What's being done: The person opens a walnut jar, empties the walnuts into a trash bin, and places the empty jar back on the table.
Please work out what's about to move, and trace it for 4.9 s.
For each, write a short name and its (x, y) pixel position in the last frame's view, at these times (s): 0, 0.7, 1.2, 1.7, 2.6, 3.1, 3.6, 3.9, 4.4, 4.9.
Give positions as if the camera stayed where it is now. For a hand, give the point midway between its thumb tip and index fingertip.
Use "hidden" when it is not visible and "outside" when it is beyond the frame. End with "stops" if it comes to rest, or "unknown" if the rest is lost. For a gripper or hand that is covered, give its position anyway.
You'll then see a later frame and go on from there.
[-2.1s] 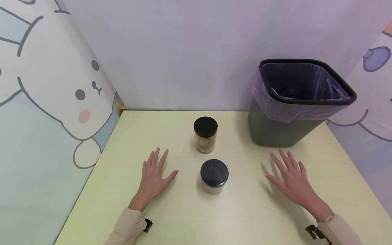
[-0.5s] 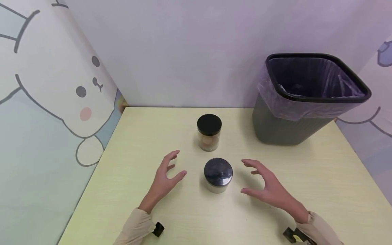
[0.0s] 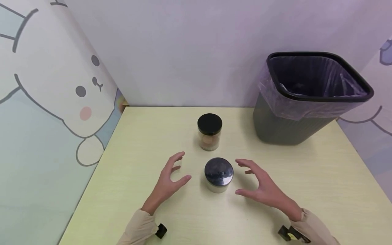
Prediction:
clear plastic walnut jar: (218, 184) (218, 184) (218, 184) (220, 185) (235, 180) (238, 179) (237, 180) (236, 182) (232, 184) (232, 185)
black round jar lid: (219, 171) (219, 171) (219, 171) (218, 172) (223, 176) (223, 176) (220, 178) (218, 179) (215, 181) (213, 182)
left hand: (186, 166) (193, 169) (197, 170) (201, 170) (209, 176) (214, 179) (217, 181) unknown
right hand: (238, 178) (229, 177) (220, 179) (220, 180) (229, 181) (230, 179) (230, 181) (229, 181) (226, 181) (226, 186)

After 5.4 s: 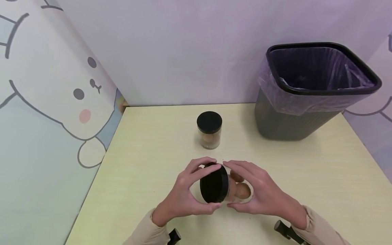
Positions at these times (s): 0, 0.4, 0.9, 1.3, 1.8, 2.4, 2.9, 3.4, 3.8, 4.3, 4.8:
black round jar lid: (214, 183) (215, 185) (211, 184) (209, 183) (209, 177) (210, 181) (211, 183) (211, 184) (211, 182) (211, 184) (213, 186)
left hand: (222, 188) (222, 190) (218, 185) (218, 183) (217, 175) (213, 193) (214, 193) (216, 186) (216, 184) (210, 197) (215, 197)

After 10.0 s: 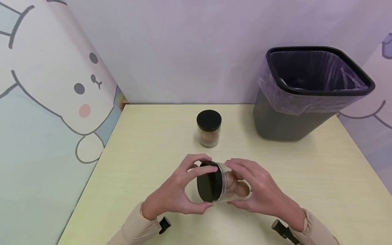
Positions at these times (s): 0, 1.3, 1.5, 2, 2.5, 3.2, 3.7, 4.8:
black round jar lid: (209, 182) (199, 180) (197, 179) (195, 177) stops
left hand: (214, 191) (206, 184) (205, 183) (203, 181) (202, 181) stops
right hand: (229, 186) (231, 184) (232, 183) (234, 183) (234, 181) (236, 181) stops

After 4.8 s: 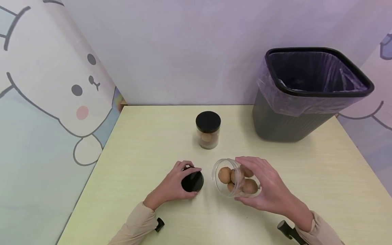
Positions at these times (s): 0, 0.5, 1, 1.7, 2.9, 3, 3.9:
clear plastic walnut jar: (236, 180) (238, 180) (240, 179) (260, 168) (309, 144) (318, 140) (368, 114)
left hand: (199, 184) (198, 183) (198, 185) (200, 165) (221, 128) (225, 122) (254, 100)
right hand: (237, 182) (239, 182) (242, 181) (261, 171) (313, 147) (324, 143) (373, 121)

